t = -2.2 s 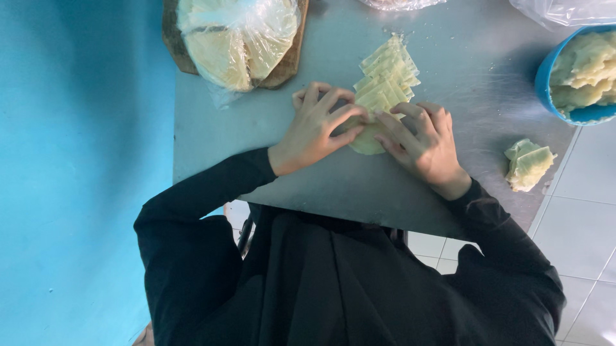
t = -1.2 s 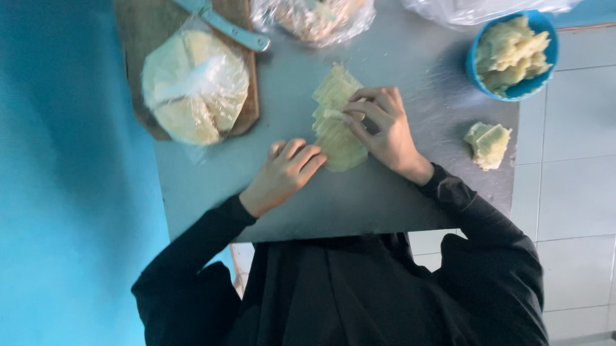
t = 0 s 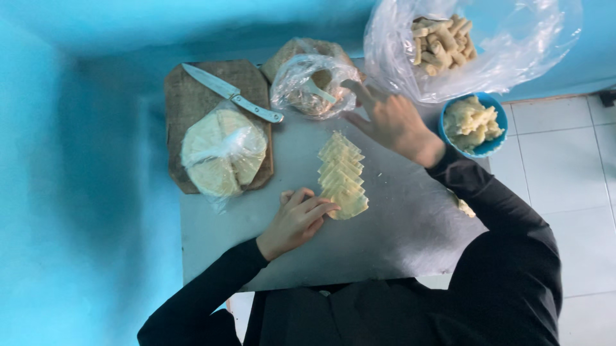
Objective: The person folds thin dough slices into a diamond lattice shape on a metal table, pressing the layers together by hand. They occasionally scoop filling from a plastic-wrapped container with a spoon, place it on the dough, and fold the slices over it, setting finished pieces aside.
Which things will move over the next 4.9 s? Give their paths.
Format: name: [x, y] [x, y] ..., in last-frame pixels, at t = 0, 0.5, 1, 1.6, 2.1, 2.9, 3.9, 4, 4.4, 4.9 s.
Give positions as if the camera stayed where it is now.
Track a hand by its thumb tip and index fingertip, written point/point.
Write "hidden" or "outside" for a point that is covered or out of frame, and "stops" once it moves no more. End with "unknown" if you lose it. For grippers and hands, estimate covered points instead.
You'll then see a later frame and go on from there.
pale plastic spoon: [320, 92] [320, 84] [333, 77] [361, 136] [360, 195] [354, 203] [337, 99] [324, 87] [324, 85] [346, 120]
left hand: [321, 219]/[337, 205] [327, 217]/[337, 209] [329, 218]/[334, 211] [326, 216]/[329, 208] [329, 207]/[327, 202] [331, 211]/[325, 204] [335, 212]/[336, 202] [334, 213]/[337, 203] [331, 212]/[335, 200] [324, 209]/[326, 201]
right hand: [347, 114]/[349, 83] [339, 91]/[329, 77] [356, 76]/[349, 72] [399, 135]/[392, 129] [392, 199]/[388, 190] [392, 212]/[384, 206] [370, 114]/[357, 102] [355, 103]/[345, 93] [349, 85]/[341, 77] [386, 118]/[376, 113]

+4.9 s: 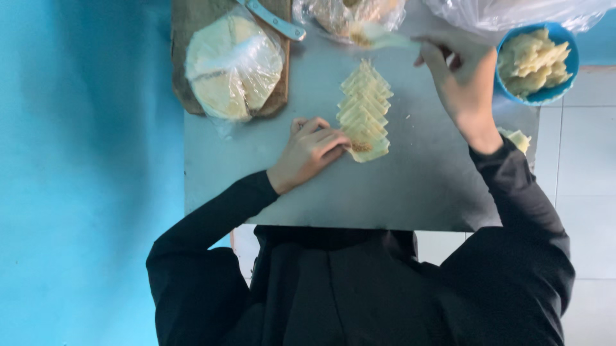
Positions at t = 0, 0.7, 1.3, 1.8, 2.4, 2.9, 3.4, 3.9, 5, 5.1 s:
pale plastic spoon: [384, 40] [376, 139] [380, 141] [374, 144] [379, 149] [405, 105] hidden hidden hidden hidden
left hand: [341, 153]/[345, 144] [341, 148]/[343, 143] [343, 149]/[343, 145] [344, 153]/[344, 147] [344, 156]/[345, 149] [345, 154]/[348, 149] [346, 157]/[350, 149] [346, 157]/[354, 147] [338, 164]/[351, 155] [338, 164]/[351, 155]
right hand: [431, 49]/[419, 42] [412, 155]/[407, 144] [419, 162]/[410, 154] [411, 165]/[405, 156] [413, 176]/[406, 164] [437, 140]/[433, 130] [389, 69]/[392, 54] [396, 159]/[390, 149] [381, 165]/[370, 151] [384, 167]/[365, 154]

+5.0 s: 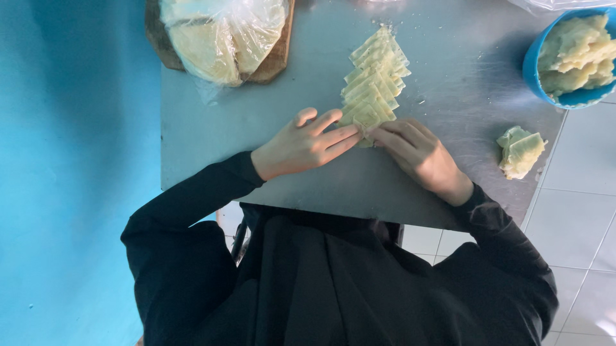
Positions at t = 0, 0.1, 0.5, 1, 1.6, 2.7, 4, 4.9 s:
left hand: [337, 141]/[353, 133] [337, 141]/[353, 134] [337, 143]/[353, 134] [337, 142]/[352, 134] [336, 142]/[349, 136] [352, 135]/[353, 128] [356, 128]/[346, 120] [357, 126]/[345, 117]
right hand: [383, 148]/[374, 132] [386, 151]/[369, 135] [388, 153]/[368, 134] [390, 151]/[370, 131] [388, 156]/[370, 147] [376, 138]/[376, 128] [378, 125]/[391, 114] [382, 126]/[390, 122]

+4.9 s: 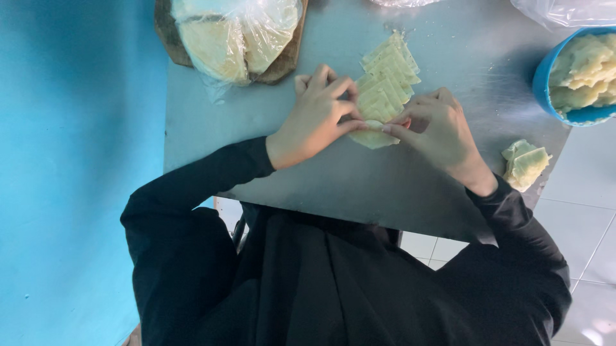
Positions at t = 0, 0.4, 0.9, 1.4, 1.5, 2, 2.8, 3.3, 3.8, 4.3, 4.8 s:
thin dough wrapper: [373, 125] [373, 123] [374, 121] [373, 120] [371, 118] [380, 105] [414, 87] outside outside hidden hidden
thin dough wrapper: [373, 139] [373, 139] [373, 139] [373, 139] [373, 139] [373, 139] [373, 139] [370, 136] [373, 131] [380, 129] [383, 127]
left hand: [362, 130]/[352, 120] [366, 129]/[355, 119] [366, 123]/[364, 111] [367, 130]/[363, 115] [367, 128]/[363, 115] [365, 132]/[372, 106] [341, 136]/[348, 126] [346, 146]/[355, 128] [344, 141]/[360, 132] [352, 139]/[370, 126] [356, 133]/[367, 126]
right hand: [388, 131]/[396, 127] [387, 128]/[382, 119] [381, 127]/[381, 117] [383, 125]/[385, 113] [385, 129]/[381, 116] [384, 116]/[384, 102] [413, 99]/[411, 85] outside outside outside outside

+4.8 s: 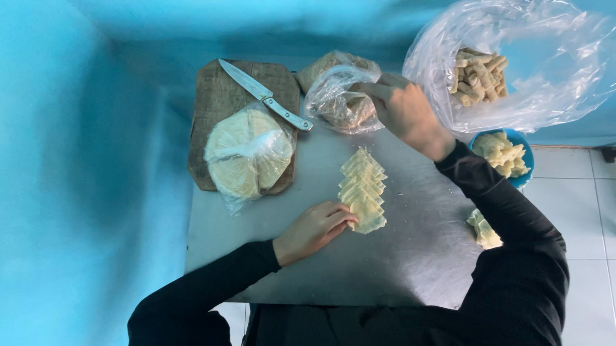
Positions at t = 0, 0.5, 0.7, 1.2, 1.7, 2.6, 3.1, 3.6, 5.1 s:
pale plastic spoon: [354, 93] [369, 92] [374, 91] [383, 112] [380, 209] [370, 214] [374, 213] [374, 212] hidden
left hand: [346, 227]/[354, 220] [346, 228]/[354, 219] [347, 227]/[354, 218] [343, 222]/[346, 215] [343, 223]/[341, 217] [347, 218]/[340, 212] [347, 221]/[344, 212] [347, 221]/[343, 213] [346, 222]/[350, 203]
right hand: [373, 95]/[364, 89] [392, 87]/[386, 82] [400, 88]/[393, 83] [416, 114]/[409, 111] [411, 212]/[403, 205] [403, 229]/[398, 223] [407, 227]/[401, 221] [404, 224]/[399, 215] unknown

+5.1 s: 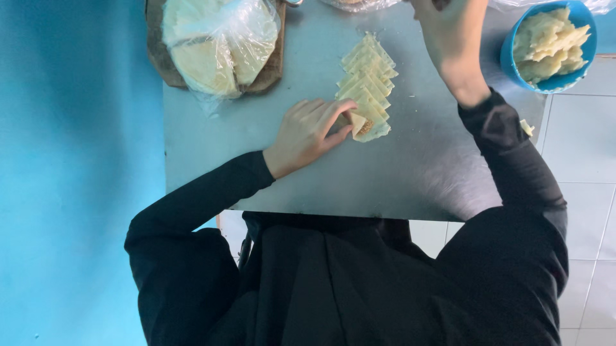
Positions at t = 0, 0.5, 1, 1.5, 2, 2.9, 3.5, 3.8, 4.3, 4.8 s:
left hand: [347, 129]/[352, 106] [343, 137]/[356, 126] [336, 140]/[350, 131] [334, 139]/[350, 130] [334, 135]/[354, 127] [349, 149]/[341, 131] [351, 135]/[351, 124] [347, 140]/[346, 131] [347, 137]/[348, 128] [348, 128]/[344, 119]

